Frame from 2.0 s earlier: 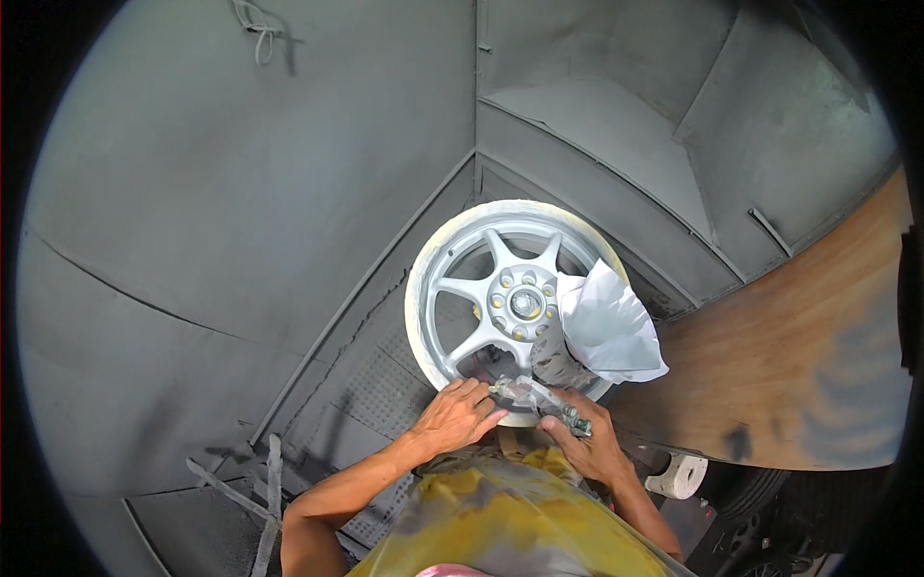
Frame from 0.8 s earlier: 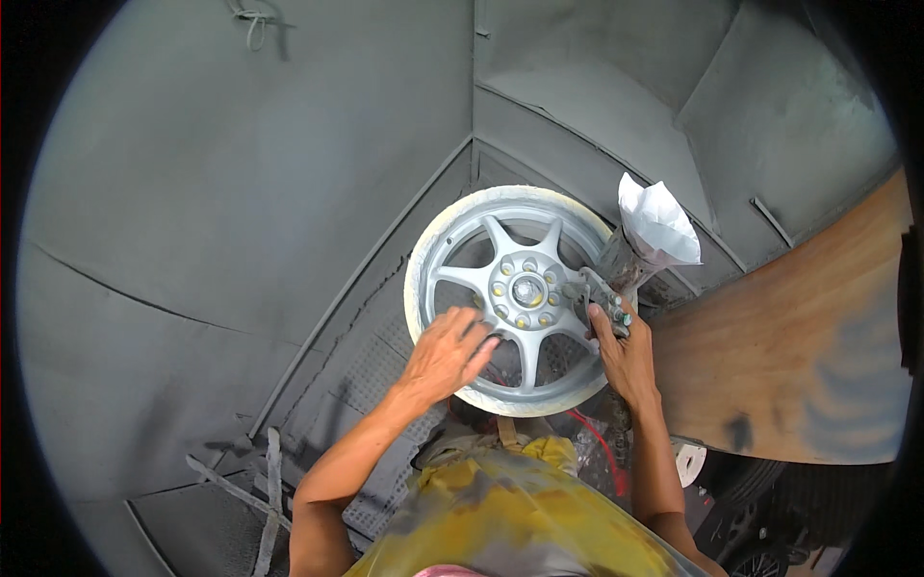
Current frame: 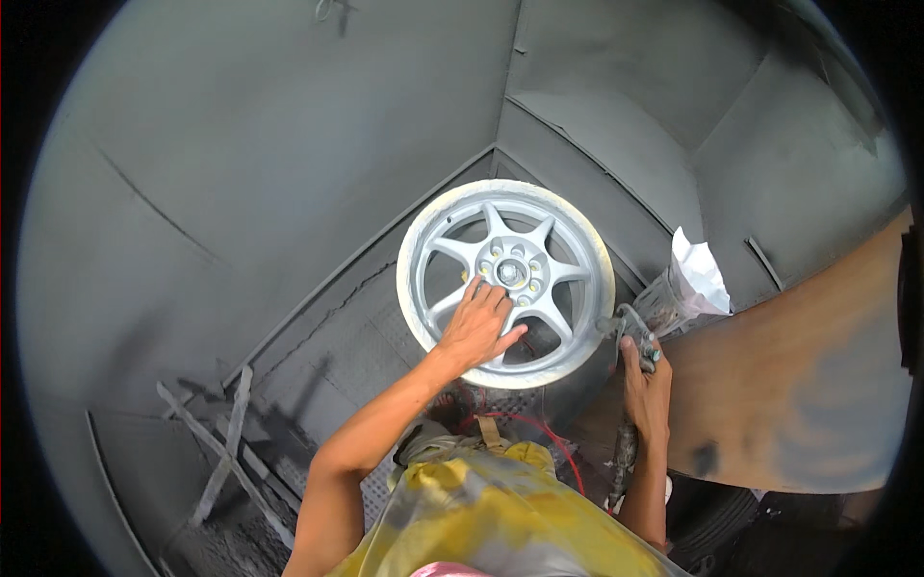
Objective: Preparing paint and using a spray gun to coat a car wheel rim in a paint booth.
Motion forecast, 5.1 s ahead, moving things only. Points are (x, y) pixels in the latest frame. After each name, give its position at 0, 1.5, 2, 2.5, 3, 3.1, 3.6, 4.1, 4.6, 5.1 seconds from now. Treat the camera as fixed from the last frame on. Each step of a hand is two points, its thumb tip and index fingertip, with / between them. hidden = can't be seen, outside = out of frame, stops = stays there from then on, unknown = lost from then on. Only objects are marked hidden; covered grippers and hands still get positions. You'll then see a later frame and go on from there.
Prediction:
spray gun with paper-topped paint cup: (654, 317) outside hidden hidden hidden hidden outside hidden hidden hidden
red air hose: (549, 431) outside hidden hidden outside outside outside (461, 502) stops
left hand: (517, 324)/(508, 305) outside outside outside outside outside outside (429, 535)/(429, 536) (371, 352)/(388, 368) (417, 210)/(403, 246)
right hand: (625, 339)/(625, 335) outside outside outside outside outside (467, 569)/(457, 552) (536, 484)/(533, 466) (576, 388)/(576, 381) (575, 325)/(562, 327)

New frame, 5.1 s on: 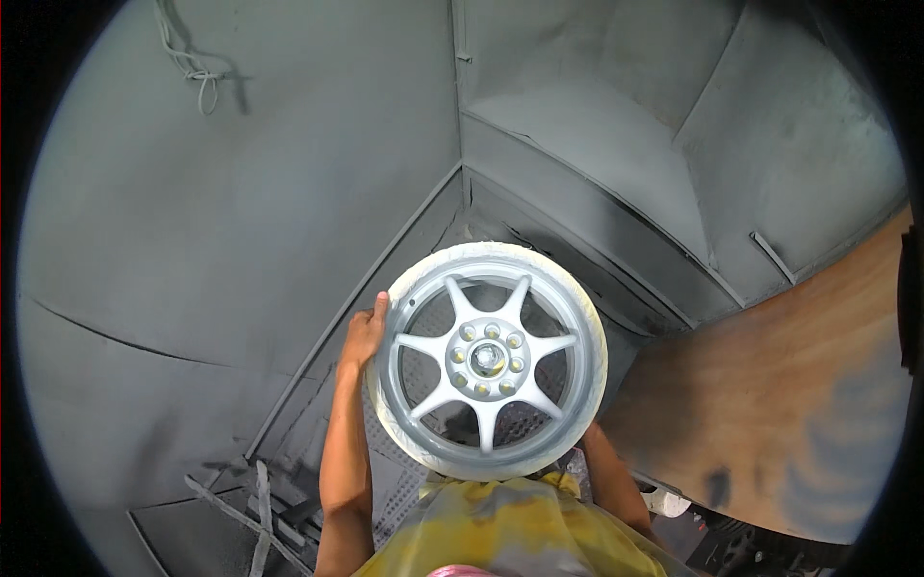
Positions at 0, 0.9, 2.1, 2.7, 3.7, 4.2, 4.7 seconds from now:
silver seven-spoke wheel rim: (487, 359) (494, 380) (484, 363) (487, 396) stops
left hand: (386, 290)/(384, 321) (251, 301)/(299, 259) (339, 362)/(364, 369) (392, 498)/(406, 500) outside outside outside
right hand: (573, 367)/(562, 366) (713, 340)/(690, 309) (708, 310)/(645, 274) (611, 395)/(607, 390) (547, 488)/(553, 488) (517, 519)/(523, 519) outside

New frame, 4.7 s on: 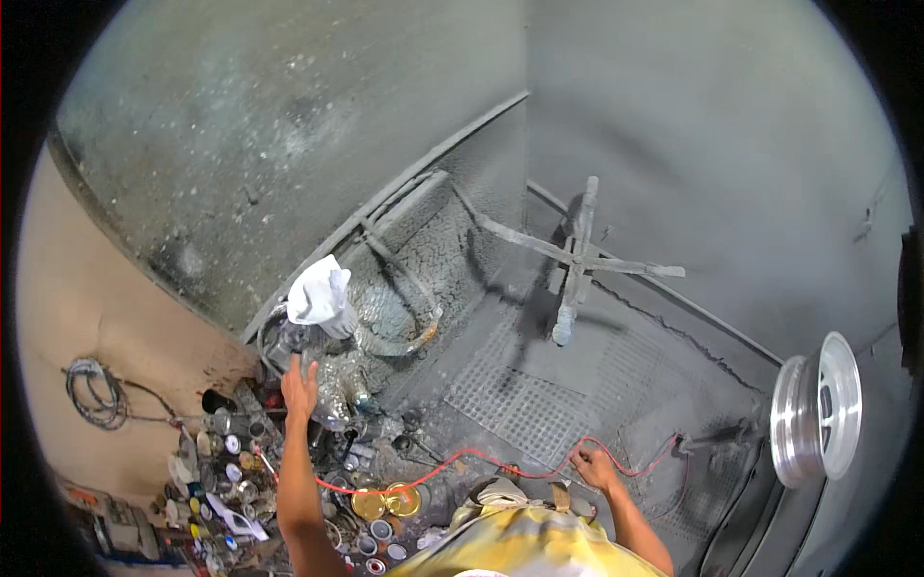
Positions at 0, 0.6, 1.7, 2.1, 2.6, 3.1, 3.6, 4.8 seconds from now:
silver seven-spoke wheel rim: (816, 411) (816, 411) (816, 411) (816, 411) (790, 423) (819, 413) (832, 402) (795, 421)
spray gun with paper-topped paint cup: (309, 323) (606, 316) hidden (878, 435) (863, 439) (867, 438) (870, 422) (857, 420)
red air hose: (476, 454) (525, 466) (674, 491) (663, 527) (626, 572) outside (631, 565) (627, 548)
left hand: (307, 369)/(289, 359) (557, 387)/(548, 380) (800, 544)/(812, 527) (802, 425)/(806, 409) (785, 461)/(786, 450) (793, 445)/(771, 452) (802, 413)/(787, 406) (743, 402)/(733, 410)
right hand: (566, 454)/(569, 458) (588, 382)/(611, 350) unknown

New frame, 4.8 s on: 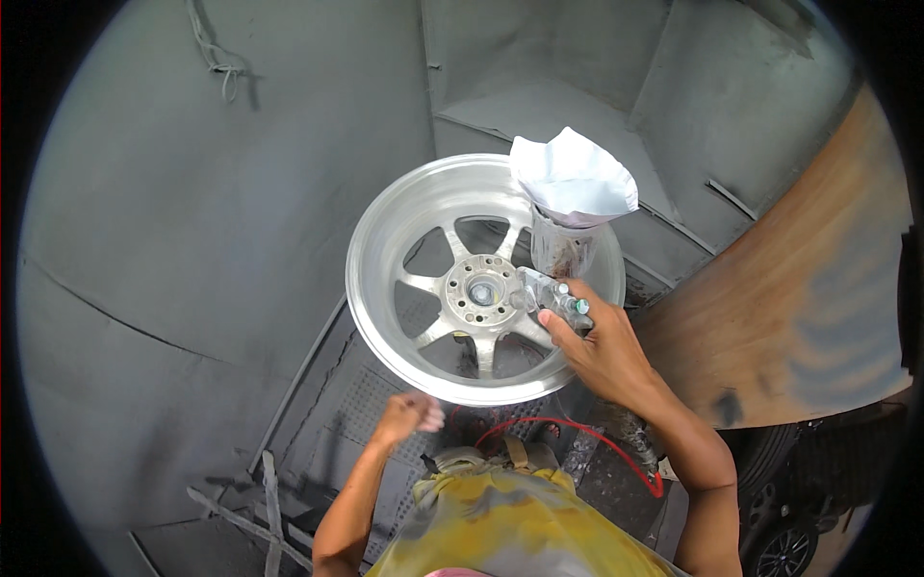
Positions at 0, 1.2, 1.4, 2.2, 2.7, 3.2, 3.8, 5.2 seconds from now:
silver seven-spoke wheel rim: (484, 283) (456, 261) (454, 258) (451, 256) (448, 254) (450, 256) (453, 253) (427, 235)
spray gun with paper-topped paint cup: (566, 268) (537, 241) (511, 227) (510, 227) (506, 227) (506, 224) (505, 221) (526, 201)
red air hose: (585, 428) (573, 413) (535, 382) (513, 360) (515, 354) (501, 345) (500, 338) (479, 342)
left hand: (431, 394)/(439, 403) (562, 412)/(570, 417) (479, 418)/(480, 417) (371, 325)/(377, 324) (448, 384)/(457, 388) (433, 383)/(439, 385) (432, 383)/(438, 383) (383, 338)/(393, 337)
right hand: (548, 317)/(555, 295) (523, 289)/(529, 271) (495, 266)/(508, 251) (488, 266)/(497, 251) (487, 269)/(496, 255) (486, 265)/(495, 250) (484, 265)/(494, 248) (509, 236)/(518, 231)

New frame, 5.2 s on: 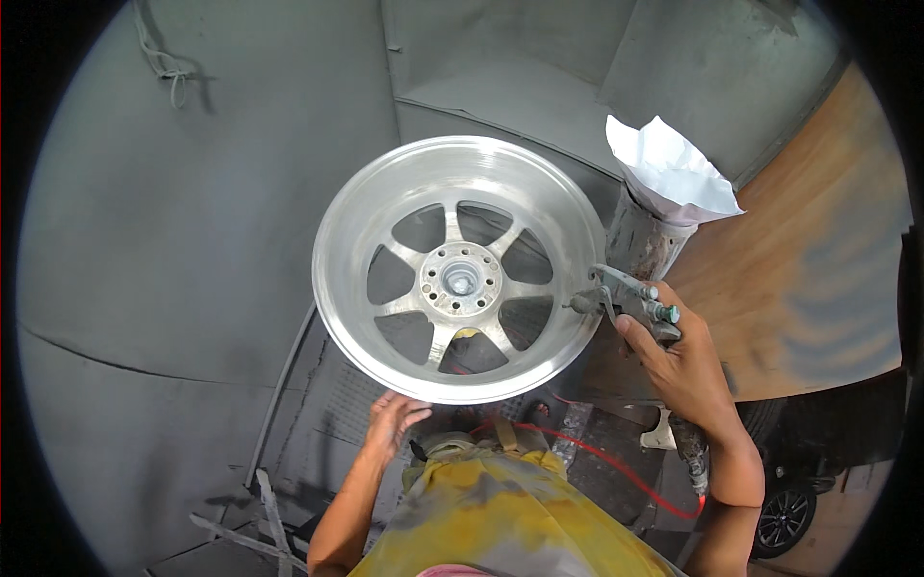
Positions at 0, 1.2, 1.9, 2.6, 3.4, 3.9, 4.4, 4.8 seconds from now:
spray gun with paper-topped paint cup: (642, 268) (644, 294) (641, 294) (646, 300) (647, 301) (650, 301) (653, 292) (664, 283)
red air hose: (603, 456) (599, 464) (594, 467) (594, 476) (596, 472) (592, 471) (599, 478) (590, 483)
left hand: (407, 392)/(417, 387) (399, 388)/(406, 380) (429, 400)/(438, 397) (428, 399)/(435, 397) (419, 391)/(425, 384) (445, 409)/(450, 401) (471, 404)/(478, 393) (475, 407)/(484, 397)
right hand: (626, 319)/(629, 306) (626, 354)/(627, 341) (625, 355)/(626, 342) (630, 362)/(632, 347) (630, 365)/(633, 347) (632, 363)/(633, 345) (631, 355)/(634, 338) (644, 336)/(648, 319)

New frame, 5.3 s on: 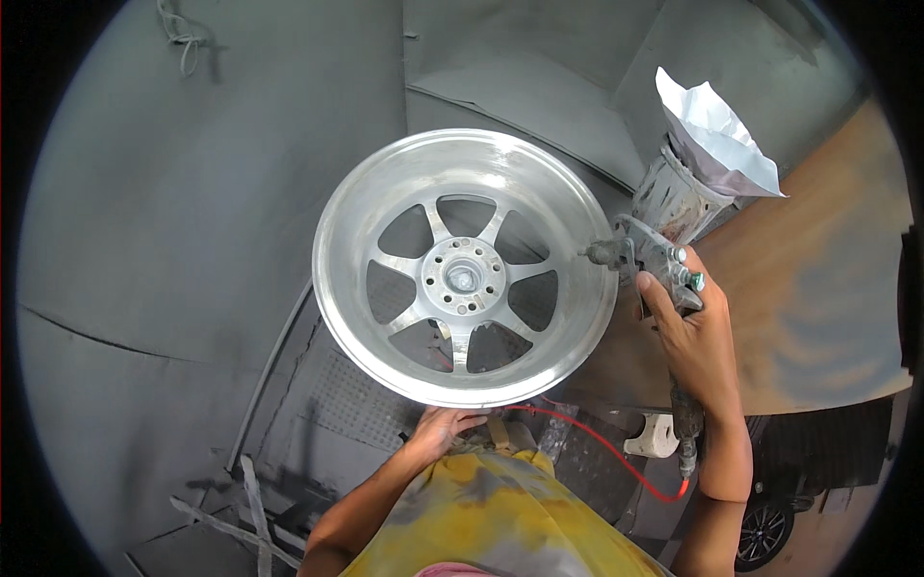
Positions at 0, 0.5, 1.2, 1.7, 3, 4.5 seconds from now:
spray gun with paper-topped paint cup: (668, 231) (681, 225) (681, 239) (673, 244) (667, 254) (674, 245)
red air hose: (598, 437) (599, 418) (608, 418) (608, 421) (601, 431) (595, 428)
left hand: (465, 395)/(474, 389) (439, 386)/(451, 383) (367, 346)/(378, 342) (401, 373)/(415, 373) (392, 364)/(407, 370) (358, 329)/(366, 328)
right hand: (647, 277)/(649, 264) (657, 271)/(655, 258) (661, 279)/(661, 264) (656, 283)/(654, 271) (651, 300)/(654, 280) (650, 291)/(648, 277)

